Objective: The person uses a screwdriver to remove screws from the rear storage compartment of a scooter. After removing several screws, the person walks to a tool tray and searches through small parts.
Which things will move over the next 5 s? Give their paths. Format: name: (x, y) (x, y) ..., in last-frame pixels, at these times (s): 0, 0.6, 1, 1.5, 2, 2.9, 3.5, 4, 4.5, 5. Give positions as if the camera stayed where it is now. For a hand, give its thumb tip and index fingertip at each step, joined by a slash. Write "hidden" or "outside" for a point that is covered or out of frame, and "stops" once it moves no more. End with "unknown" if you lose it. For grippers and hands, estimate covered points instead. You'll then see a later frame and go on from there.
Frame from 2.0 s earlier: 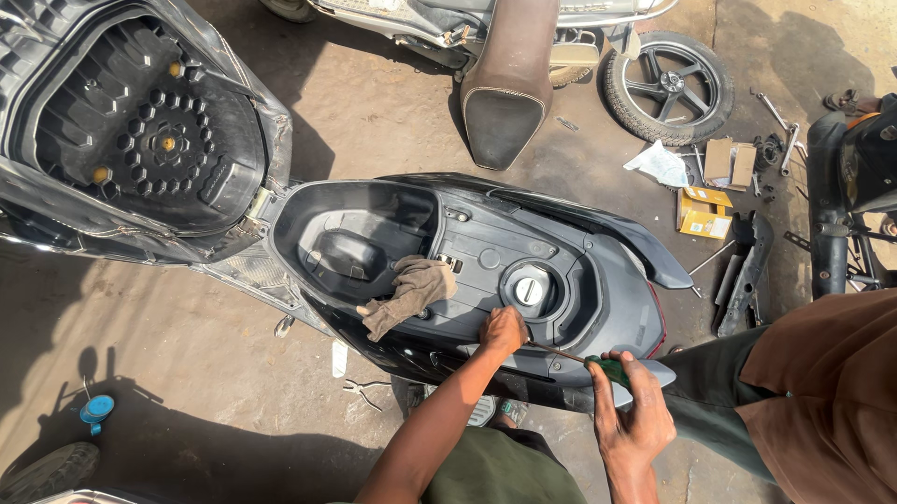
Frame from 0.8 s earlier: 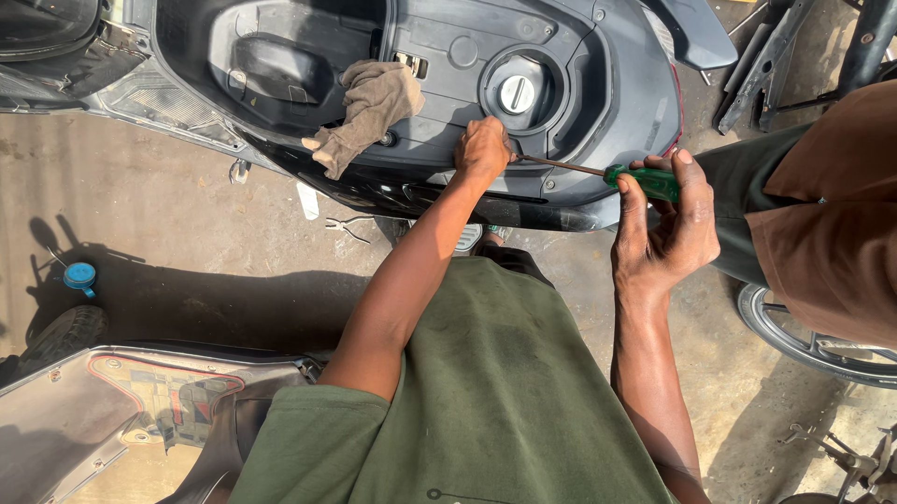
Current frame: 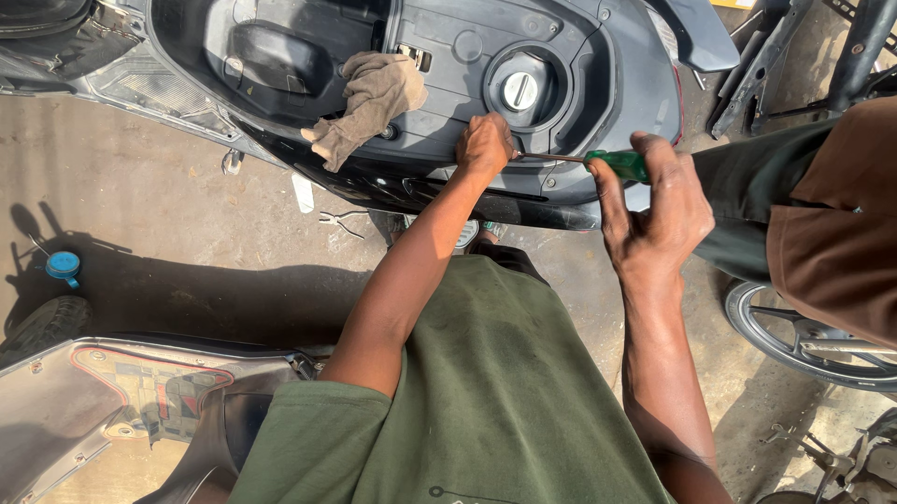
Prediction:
green-handled screwdriver: (586, 160) (583, 167) (568, 154) (537, 149) (515, 164) (517, 147) (480, 164) hidden hidden hidden
small metal screw: (519, 154) (512, 162) (498, 153) (472, 147) (456, 155) (434, 143) hidden hidden hidden hidden
left hand: (514, 150)/(508, 149) (499, 143)/(495, 143) (492, 142)/(490, 140) (484, 141)/(482, 137) (476, 143)/(474, 139) (468, 169)/(462, 147) (443, 167)/(438, 151) (447, 168)/(454, 139) (450, 162)/(459, 137) (453, 157)/(462, 130)
right hand: (597, 159)/(644, 132) (597, 175)/(630, 149) (580, 166)/(616, 141) (557, 157)/(575, 138) (538, 164)/(561, 138) (529, 148)/(573, 134) (480, 177)/(505, 153) (510, 201)/(518, 196) (506, 161)/(510, 153) (505, 154)/(515, 138)

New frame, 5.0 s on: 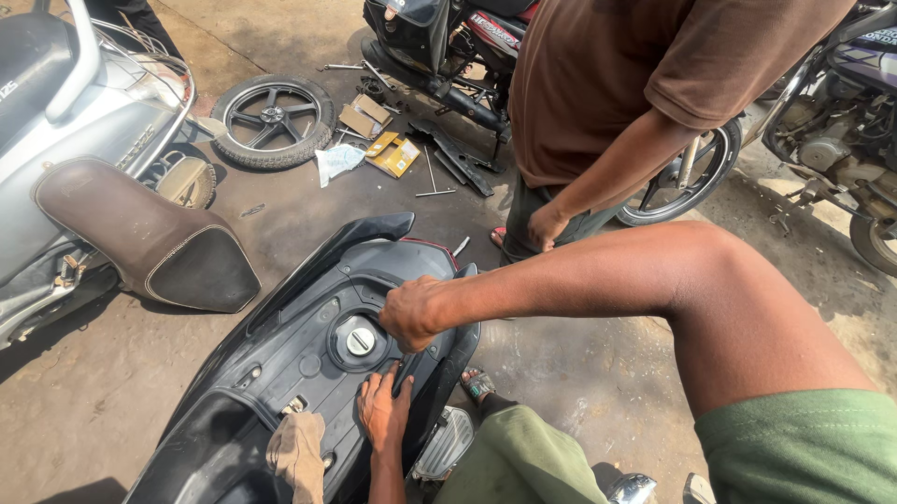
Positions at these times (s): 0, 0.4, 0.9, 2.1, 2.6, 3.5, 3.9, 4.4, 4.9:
green-handled screwdriver: hidden (386, 366) (384, 374) (384, 361) (384, 351) (422, 322) (458, 325) (463, 312) (428, 342)
left hand: (410, 380)/(396, 363) (407, 382)/(391, 368) (407, 382)/(391, 368) (402, 377)/(387, 363) (402, 377)/(386, 361) (407, 378)/(391, 364) (416, 375)/(396, 360) (426, 367)/(406, 354) (432, 367)/(415, 353)
right hand: (414, 346)/(410, 334) (425, 341)/(434, 331) (388, 337)/(393, 331) (418, 333)/(432, 323) (403, 331)/(407, 324) (440, 316)/(436, 299) (486, 320)/(476, 303) (485, 297)/(495, 279) (440, 343)/(437, 318)

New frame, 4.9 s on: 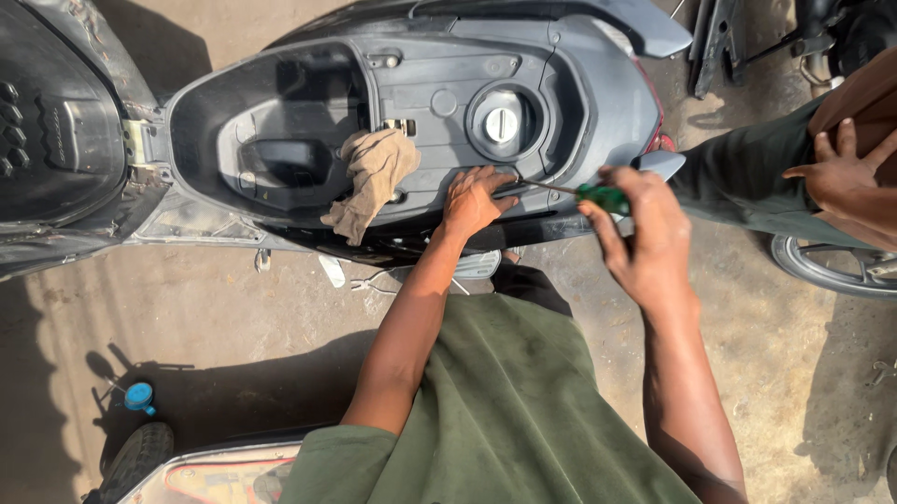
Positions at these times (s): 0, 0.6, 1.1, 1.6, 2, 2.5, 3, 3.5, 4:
green-handled screwdriver: (577, 192) (590, 164) (568, 172) (579, 194) (573, 175) (557, 184) (595, 190) (608, 181) (567, 174)
small metal screw: (521, 179) hidden hidden hidden hidden (480, 208) (509, 206) (522, 196) (496, 202)
right hand: (585, 204)/(614, 178) (598, 150)/(641, 116) (584, 165)/(597, 121) (640, 203)/(587, 184) (616, 171)/(616, 163) (576, 192)/(557, 168) (616, 193)/(627, 186) (640, 186)/(618, 181) (597, 179)/(581, 163)

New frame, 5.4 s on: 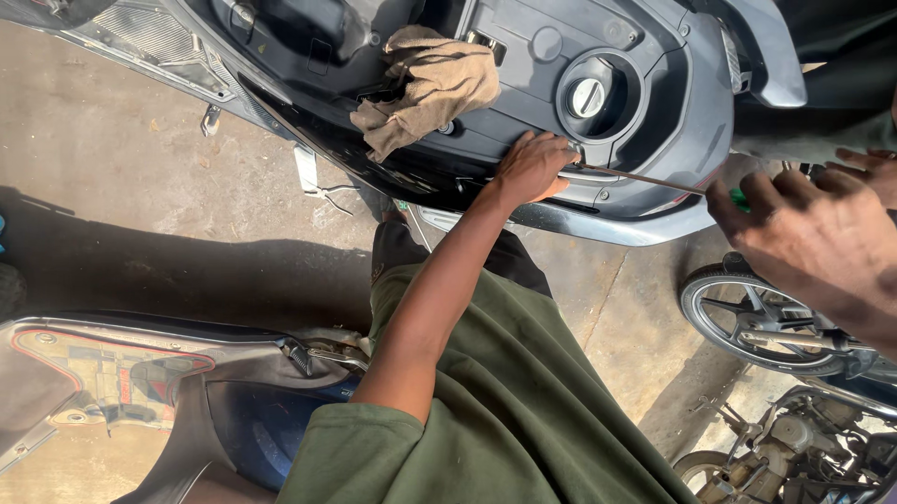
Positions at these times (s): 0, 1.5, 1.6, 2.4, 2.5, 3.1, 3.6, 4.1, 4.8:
green-handled screwdriver: (687, 189) (723, 186) (715, 178) (719, 181) (715, 183) (729, 175) (802, 247) (826, 249) (830, 228)
small metal screw: (580, 165) (610, 146) (613, 145) (607, 147) (604, 155) (609, 161) (632, 138) (653, 117) (737, 49)
left hand: (564, 184)/(575, 159) (582, 175)/(590, 144) (583, 176)/(589, 146) (584, 180)/(590, 151) (585, 178)/(590, 151) (586, 184)/(585, 164) (614, 186)/(608, 175) (641, 119)/(658, 115) (746, 42)/(747, 40)
right hand: (736, 251)/(716, 184) (767, 209)/(764, 192) (771, 211)/(763, 189) (752, 213)/(785, 189) (757, 201)/(783, 221) (759, 199)/(763, 181) (835, 294)/(847, 272) (834, 292)/(840, 277) (838, 271)/(835, 260)

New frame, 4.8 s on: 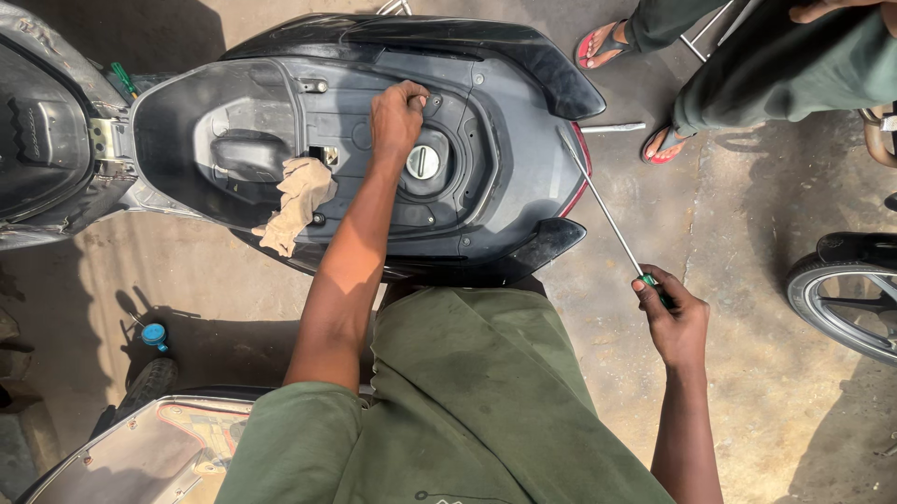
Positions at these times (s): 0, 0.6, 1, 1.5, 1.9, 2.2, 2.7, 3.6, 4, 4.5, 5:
green-handled screwdriver: (619, 235) (652, 225) (633, 254) (627, 276) (659, 262) (685, 239) (444, 189) (400, 147) (394, 140) (378, 148) (375, 148)
small metal screw: (419, 101) hidden hidden hidden hidden hidden (397, 112) (397, 110) (399, 108) (398, 114) (396, 119)
left hand: (422, 94)/(426, 90) (446, 94)/(443, 92) (444, 87)/(439, 94) (446, 86)/(429, 94) (457, 88)/(440, 94) (433, 101)/(426, 98) (399, 111)/(393, 111) stops
right hand: (635, 284)/(642, 269) (667, 272)/(672, 260) (647, 287)/(652, 281) (635, 300)/(639, 295) (661, 301)/(669, 289) (692, 306)/(718, 295) (477, 222)/(509, 223) (427, 157)/(449, 116) (432, 156)/(456, 116) (417, 163)/(424, 125) (416, 157)/(414, 119)

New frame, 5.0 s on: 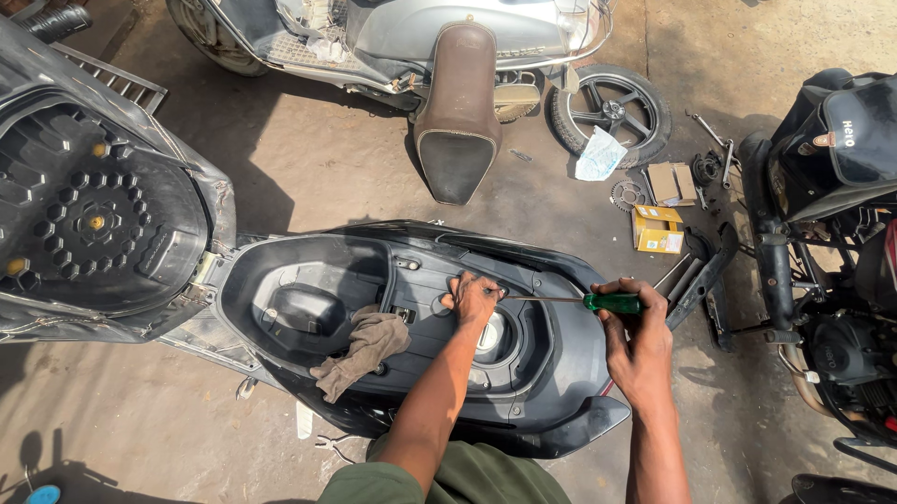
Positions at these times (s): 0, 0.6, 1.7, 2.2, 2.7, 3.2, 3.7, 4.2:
green-handled screwdriver: (577, 300) (578, 297) (568, 292) (564, 283) (560, 278) (553, 275) (545, 272) (540, 269)
right hand: (605, 311)/(624, 284) (602, 306)/(623, 281) (594, 301)/(606, 276) (589, 290)/(601, 263) (581, 284)/(594, 254) (574, 280)/(585, 248) (564, 276)/(573, 243) (559, 272)/(564, 238)

